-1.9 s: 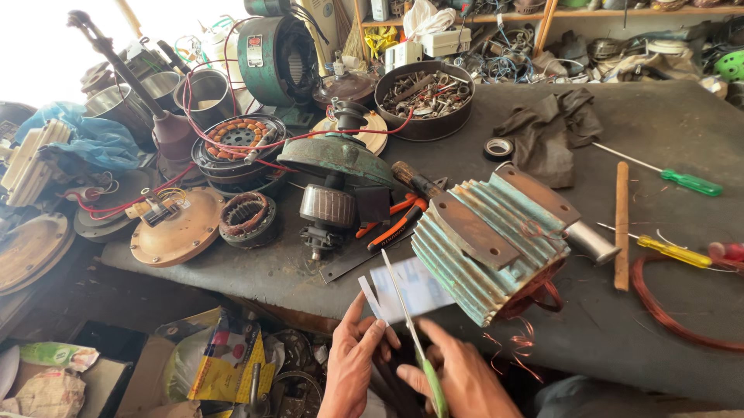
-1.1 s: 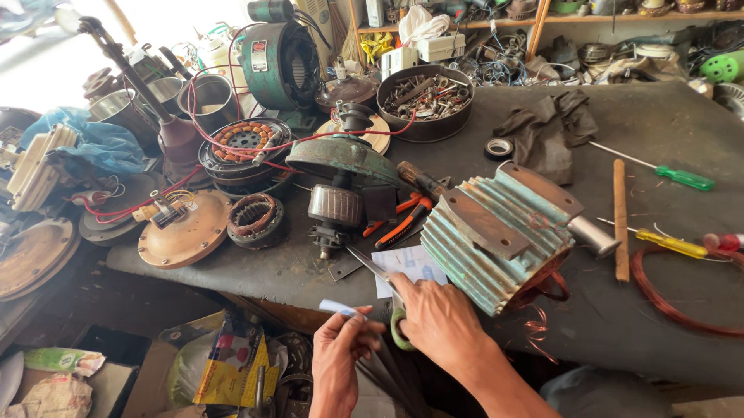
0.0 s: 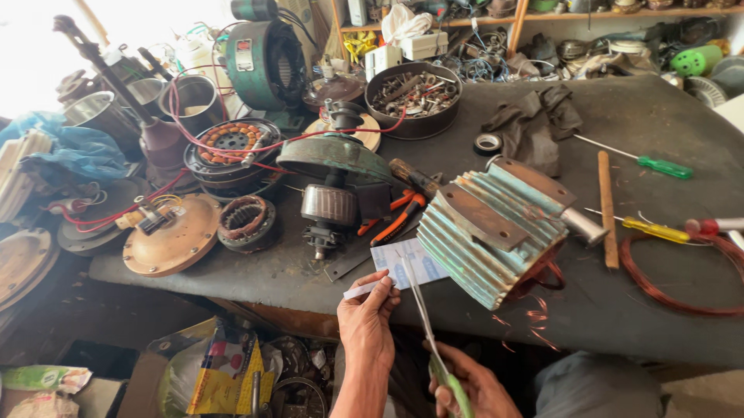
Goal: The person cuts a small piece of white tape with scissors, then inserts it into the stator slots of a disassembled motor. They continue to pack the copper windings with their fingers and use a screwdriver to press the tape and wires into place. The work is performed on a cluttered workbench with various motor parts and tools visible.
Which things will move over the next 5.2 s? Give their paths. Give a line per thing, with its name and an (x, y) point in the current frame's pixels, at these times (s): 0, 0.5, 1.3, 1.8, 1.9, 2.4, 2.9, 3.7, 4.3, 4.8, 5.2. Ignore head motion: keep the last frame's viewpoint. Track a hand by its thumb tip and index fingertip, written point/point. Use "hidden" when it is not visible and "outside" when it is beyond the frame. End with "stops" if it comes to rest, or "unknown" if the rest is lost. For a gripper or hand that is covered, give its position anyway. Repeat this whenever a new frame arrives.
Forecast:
green-handled scissors: (431, 346) (425, 355) (423, 354) (488, 372) (556, 369) outside (438, 390) (445, 387) (612, 349) outside outside
narrow white insulation strip: (363, 289) (369, 297) (367, 301) (359, 313) (356, 316) (369, 350) (377, 351) (374, 354) (375, 372) (391, 383) (424, 392)
left hand: (385, 278)/(384, 272) (394, 284)/(392, 281) (391, 286)/(389, 283) (384, 298)/(383, 285) (382, 307)/(376, 290) (393, 338)/(391, 319) (400, 336)/(392, 316) (397, 339)/(386, 317) (405, 363)/(398, 332) (419, 378)/(420, 347) (452, 394)/(452, 369)
right hand: (436, 387)/(426, 344) (419, 396)/(417, 341) (412, 395)/(418, 338) (507, 398)/(503, 362) (550, 392)/(552, 360) outside/(500, 408) outside/(433, 374) outside/(447, 367) (569, 379)/(628, 329) outside outside

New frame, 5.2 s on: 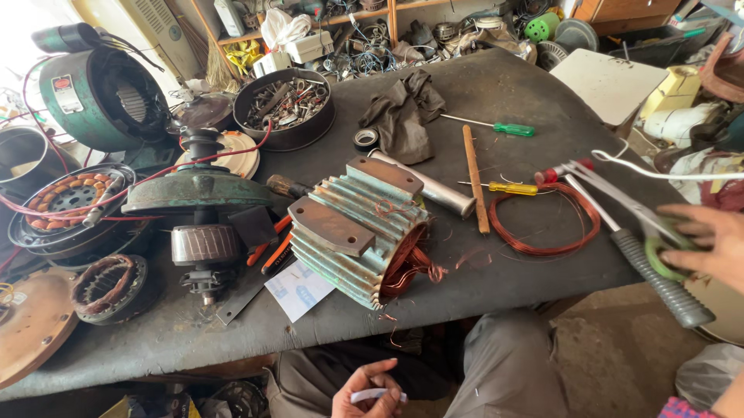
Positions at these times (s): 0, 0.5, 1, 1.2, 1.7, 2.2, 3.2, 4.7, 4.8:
narrow white insulation strip: (372, 395) (380, 391) (390, 387) (394, 385) (358, 385) (349, 386) (369, 382) (376, 384) (377, 383)
left hand: (397, 387)/(394, 361) (409, 375)/(403, 363) (393, 386)/(390, 330) (383, 394)/(379, 338) (371, 369)/(342, 320) (362, 367)/(340, 330) (369, 385)/(349, 346) (374, 387)/(352, 340) (376, 386)/(354, 340)
right hand: (648, 249)/(654, 194) (434, 417)/(414, 388) (419, 409)/(414, 386) (413, 399)/(411, 386) (378, 391)/(374, 377) (376, 386)/(373, 377) (380, 377)/(378, 371) (386, 382)/(383, 372) (387, 378)/(386, 369)

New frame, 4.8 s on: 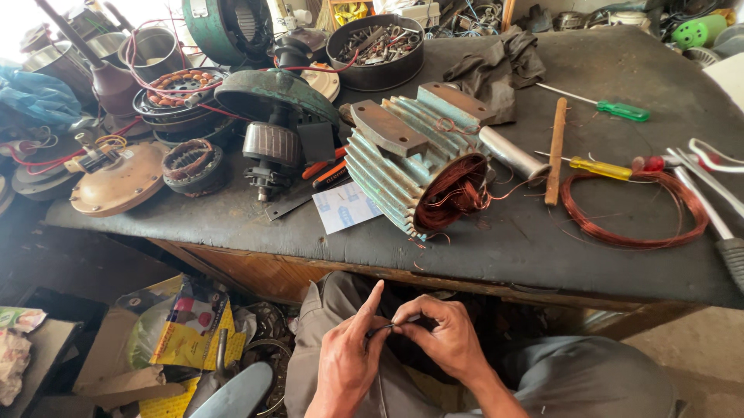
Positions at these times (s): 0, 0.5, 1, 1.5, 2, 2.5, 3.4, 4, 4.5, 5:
narrow white insulation strip: (388, 327) (392, 329) (396, 329) (431, 291) hidden hidden hidden hidden hidden hidden
finned teal motor stator housing: (416, 163) (416, 163) (416, 163) (416, 163) (410, 161) (397, 158) (389, 159) stops
left hand: (387, 330)/(378, 279) (380, 334)/(372, 279) (376, 338)/(367, 272) (377, 311)/(368, 253) (334, 192)/(326, 156) (355, 150)/(364, 128) (363, 145)/(369, 147) (365, 148)/(371, 144) (368, 140)/(373, 143) (368, 137)/(376, 142)
right hand: (399, 328)/(401, 320) (394, 336)/(394, 322) (388, 339)/(391, 325) (432, 297)/(435, 288) (440, 210)/(450, 203) (434, 207)/(446, 197) (428, 206)/(445, 196) (433, 206)/(444, 209) (433, 200)/(445, 205) (435, 198)/(439, 192)

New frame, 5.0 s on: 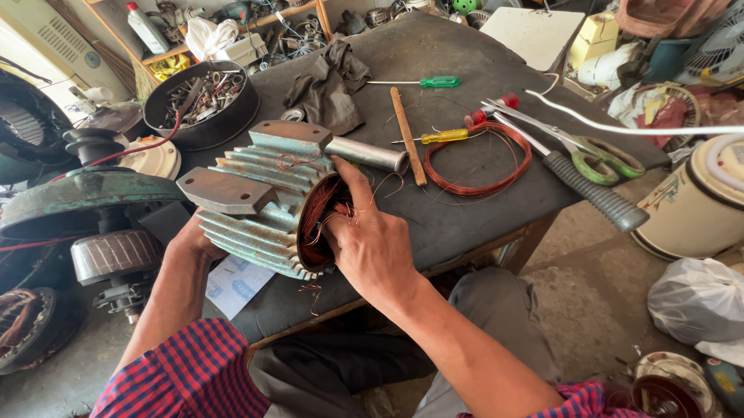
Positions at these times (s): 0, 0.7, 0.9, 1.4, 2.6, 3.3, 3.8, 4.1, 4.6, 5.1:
finned teal motor stator housing: (269, 204) (276, 204) (276, 205) (275, 204) (278, 199) (284, 200) (283, 200) (287, 207) (284, 207) (278, 203)
left hand: (240, 189)/(251, 190) (248, 191)/(257, 194) (252, 197)/(259, 197) (245, 193)/(253, 190) (261, 191)/(271, 192) (269, 194)/(278, 194) (267, 196)/(277, 194) (268, 202)/(278, 199) (267, 206)/(277, 199) (263, 199)/(271, 197)
right hand: (328, 224)/(329, 216) (335, 224)/(334, 218) (334, 225)/(336, 217) (335, 222)/(336, 217) (340, 218)/(337, 213) (344, 219)/(346, 215) (339, 228)/(342, 218) (344, 232)/(349, 227) (342, 235)/(349, 228) (341, 235)/(347, 219)

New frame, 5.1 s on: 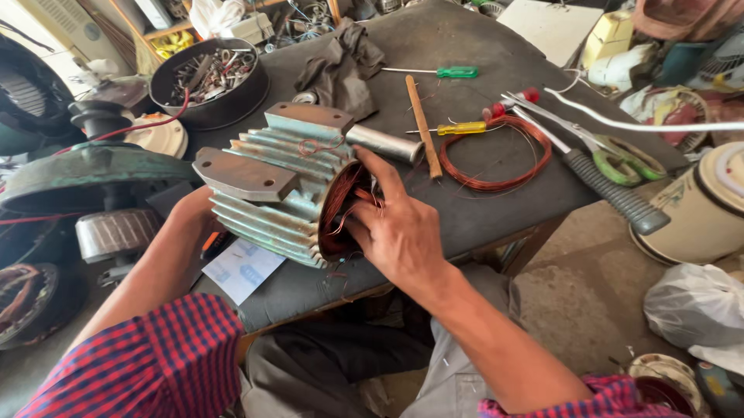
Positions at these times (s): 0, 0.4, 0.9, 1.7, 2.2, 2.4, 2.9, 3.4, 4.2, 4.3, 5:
left hand: (269, 184)/(277, 183) (274, 183)/(281, 186) (268, 190)/(273, 192) (257, 186)/(263, 174) (235, 170)/(250, 165) (238, 173)/(243, 157) (233, 165)/(250, 157) (254, 183)/(267, 180) (254, 181)/(266, 179) (258, 181)/(271, 181) (271, 199)/(285, 195)
right hand: (351, 225)/(358, 209) (368, 253)/(362, 207) (363, 233)/(376, 207) (350, 223)/(357, 211) (362, 245)/(356, 207) (364, 244)/(363, 209) (368, 238)/(385, 213) (353, 229)/(351, 209) (346, 226)/(348, 200) (360, 241)/(361, 206) (371, 245)/(372, 207)

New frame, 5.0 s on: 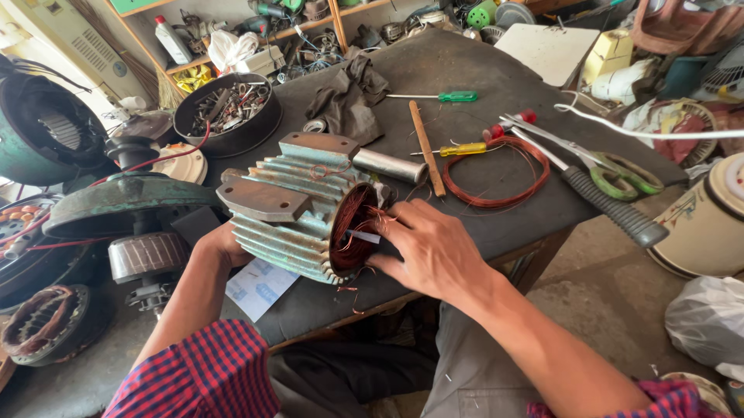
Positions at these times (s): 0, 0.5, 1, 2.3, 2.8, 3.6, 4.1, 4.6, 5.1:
left hand: (283, 219)/(297, 215) (280, 212)/(291, 211) (283, 214)/(292, 212) (258, 205)/(269, 199) (253, 208)/(264, 201) (270, 213)/(282, 211) (271, 240)/(282, 228) (278, 224)/(289, 216) (277, 227)/(288, 214)
right hand: (379, 262)/(380, 225) (355, 243)/(351, 220) (359, 246)/(372, 220) (352, 243)/(359, 231) (352, 241)/(352, 229) (369, 260)/(372, 229) (368, 257)/(383, 234) (379, 261)/(382, 230) (367, 242)/(366, 230)

